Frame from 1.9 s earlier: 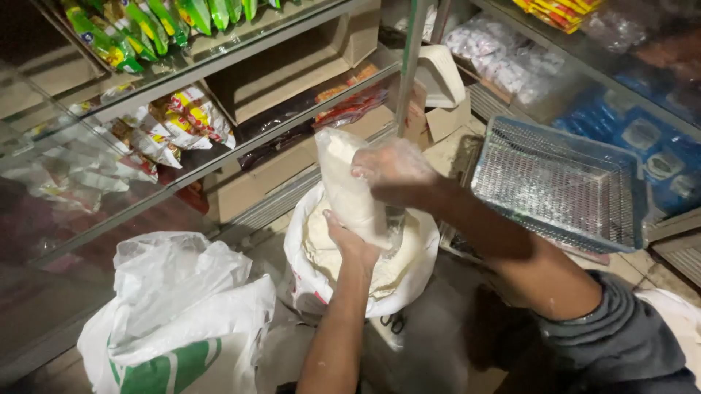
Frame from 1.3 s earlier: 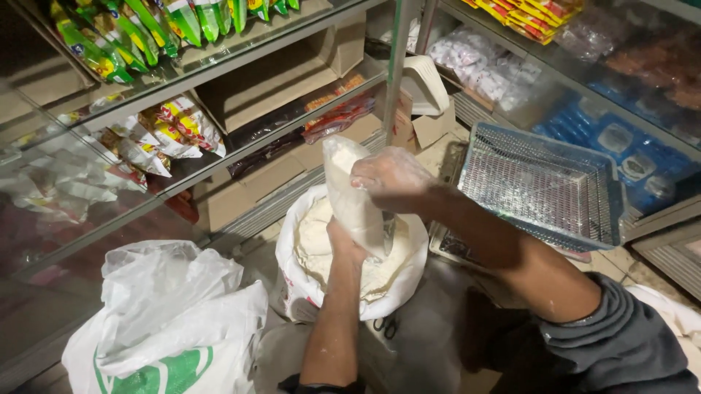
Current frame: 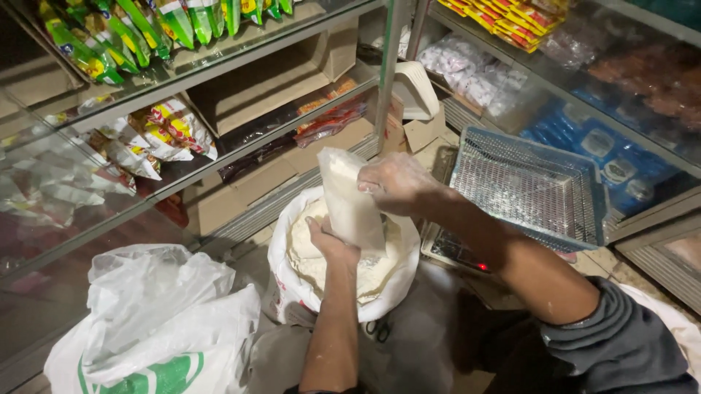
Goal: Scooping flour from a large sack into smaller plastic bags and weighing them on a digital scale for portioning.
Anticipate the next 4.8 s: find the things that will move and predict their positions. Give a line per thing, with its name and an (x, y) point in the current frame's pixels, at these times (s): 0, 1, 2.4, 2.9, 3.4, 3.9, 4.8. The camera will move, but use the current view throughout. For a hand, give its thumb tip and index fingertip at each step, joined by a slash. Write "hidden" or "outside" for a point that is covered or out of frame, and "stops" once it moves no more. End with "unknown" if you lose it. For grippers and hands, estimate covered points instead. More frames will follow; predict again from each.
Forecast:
small clear plastic bag of flour: (352, 204) (401, 183) (509, 197) (515, 198) (515, 200) (549, 187) (526, 195)
metal flour scoop: (378, 235) (378, 235) (378, 235) (378, 235) (378, 235) (378, 235) (358, 244)
left hand: (306, 213)/(331, 205) (378, 144)/(375, 152) (511, 171)/(499, 179) (517, 170)/(506, 183) (517, 197)/(520, 175) (457, 182)/(460, 166) (350, 223)/(347, 208)
right hand: (363, 188)/(373, 195) (447, 173)/(450, 169) (540, 180)/(542, 177) (547, 184)/(542, 184) (544, 206)/(535, 193) (576, 159)/(577, 152) (365, 231)/(367, 229)

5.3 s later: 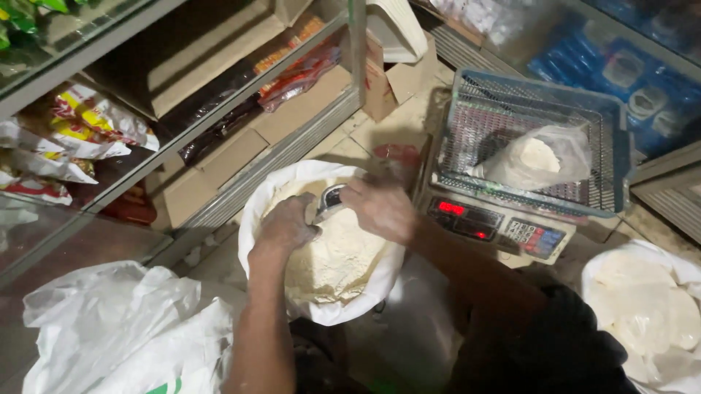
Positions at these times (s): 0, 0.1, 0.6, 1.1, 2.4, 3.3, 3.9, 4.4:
metal flour scoop: (332, 204) (339, 198) (361, 201) (429, 186) (602, 152) (606, 133) (359, 198) (622, 129)
left hand: (317, 231)/(316, 204) (320, 225)/(325, 206) (322, 208)/(336, 201) (365, 198)/(363, 200) (489, 173)/(492, 124) (331, 181)/(324, 161) (307, 202)/(306, 178) (346, 193)/(353, 171)
right hand: (355, 198)/(342, 193) (359, 187)/(356, 192) (359, 208)/(345, 182) (409, 180)/(411, 159) (563, 155)/(594, 139) (593, 148)/(608, 132) (374, 194)/(361, 178) (667, 131)/(681, 127)

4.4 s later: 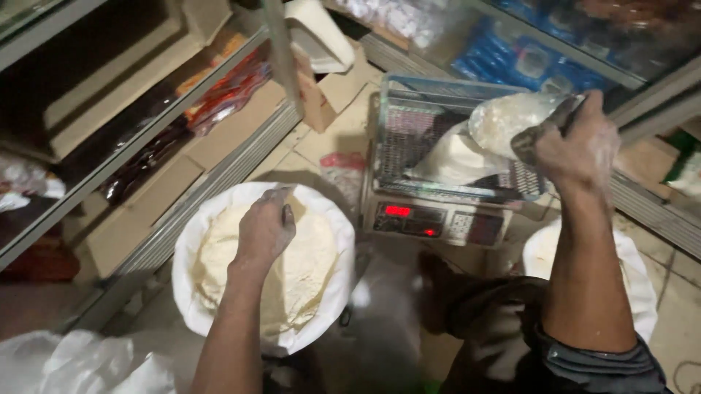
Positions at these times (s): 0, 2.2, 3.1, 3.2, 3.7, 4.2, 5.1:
metal flour scoop: (515, 124) (275, 205) (483, 144) (483, 144) (478, 145) (505, 136) (310, 203)
left hand: (285, 211)/(290, 188) (245, 200)/(241, 176) (416, 172)/(412, 140) (429, 167)/(418, 131) (432, 178)/(429, 129) (349, 195)/(341, 155) (251, 201)/(247, 179)
right hand: (561, 119)/(572, 114) (304, 219)/(287, 205) (506, 148)/(528, 128) (504, 146)/(519, 128) (487, 142)/(506, 124) (519, 148)/(533, 140) (334, 199)/(328, 167)

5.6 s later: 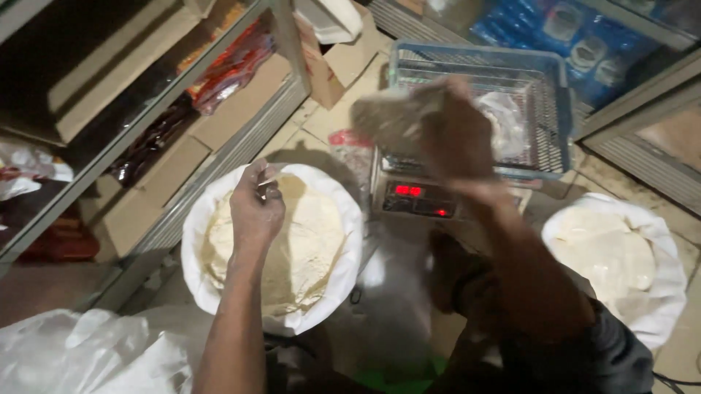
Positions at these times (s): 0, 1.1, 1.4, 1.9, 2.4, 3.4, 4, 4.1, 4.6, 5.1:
metal flour scoop: (392, 116) (515, 111) (497, 114) (514, 114) (523, 112) (534, 107) (541, 105) (540, 105) (538, 105) (479, 102)
left hand: (269, 189)/(266, 161) (451, 151)/(452, 115) (455, 153)/(450, 119) (431, 156)/(432, 111) (431, 160)/(430, 113) (513, 147)/(511, 123) (494, 141)/(493, 118) (492, 140)/(489, 120) (482, 142)/(486, 117) (350, 151)/(352, 133)
right hand: (423, 110)/(431, 91) (540, 118)/(550, 98) (508, 126)/(521, 105) (536, 110)/(553, 101) (558, 113)/(563, 96) (563, 114)/(573, 82) (591, 106)/(604, 56) (587, 105)/(612, 47) (593, 102)/(581, 92) (524, 119)/(521, 107)

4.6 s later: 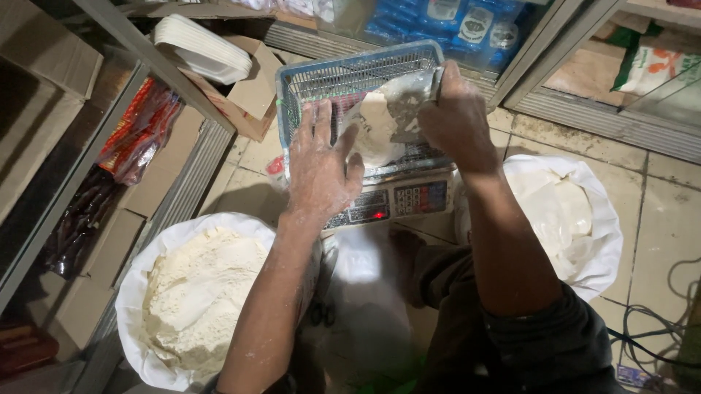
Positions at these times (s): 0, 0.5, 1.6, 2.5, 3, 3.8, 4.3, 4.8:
small clear plastic bag of flour: (377, 140) (377, 140) (377, 140) (367, 150) (363, 150) (365, 140) (360, 139) (362, 144)
metal flour scoop: (402, 106) (336, 124) (207, 308) (224, 302) stops
left hand: (358, 158)/(356, 132) (232, 204)/(229, 186) (153, 259)/(147, 260) (324, 131)/(325, 143) (361, 120)/(363, 133) (332, 130)/(325, 127) (328, 93)/(333, 83) (366, 147)/(355, 140)
right hand: (443, 93)/(430, 87) (380, 129)/(370, 121) (223, 305)/(214, 306) (394, 146)/(394, 132) (371, 125)/(373, 120) (398, 97)/(392, 77) (368, 126)/(372, 111) (362, 138)/(364, 118)

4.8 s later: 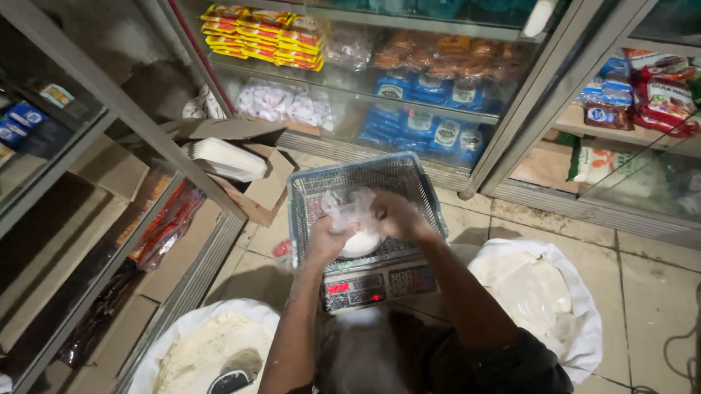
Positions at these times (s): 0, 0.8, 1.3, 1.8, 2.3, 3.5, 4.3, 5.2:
left hand: (361, 231)/(352, 225) (357, 228)/(351, 228) (355, 208)/(352, 200) (379, 233)/(364, 218) (378, 221)/(364, 216) (373, 227)/(359, 220) (370, 224)/(360, 217) (380, 238)/(365, 223)
right hand: (357, 227)/(358, 210) (345, 226)/(354, 215) (348, 221)/(346, 206) (348, 221)/(346, 210) (375, 201)/(370, 181) (363, 219)/(360, 203) (362, 215)/(360, 203) (353, 228)/(350, 219)

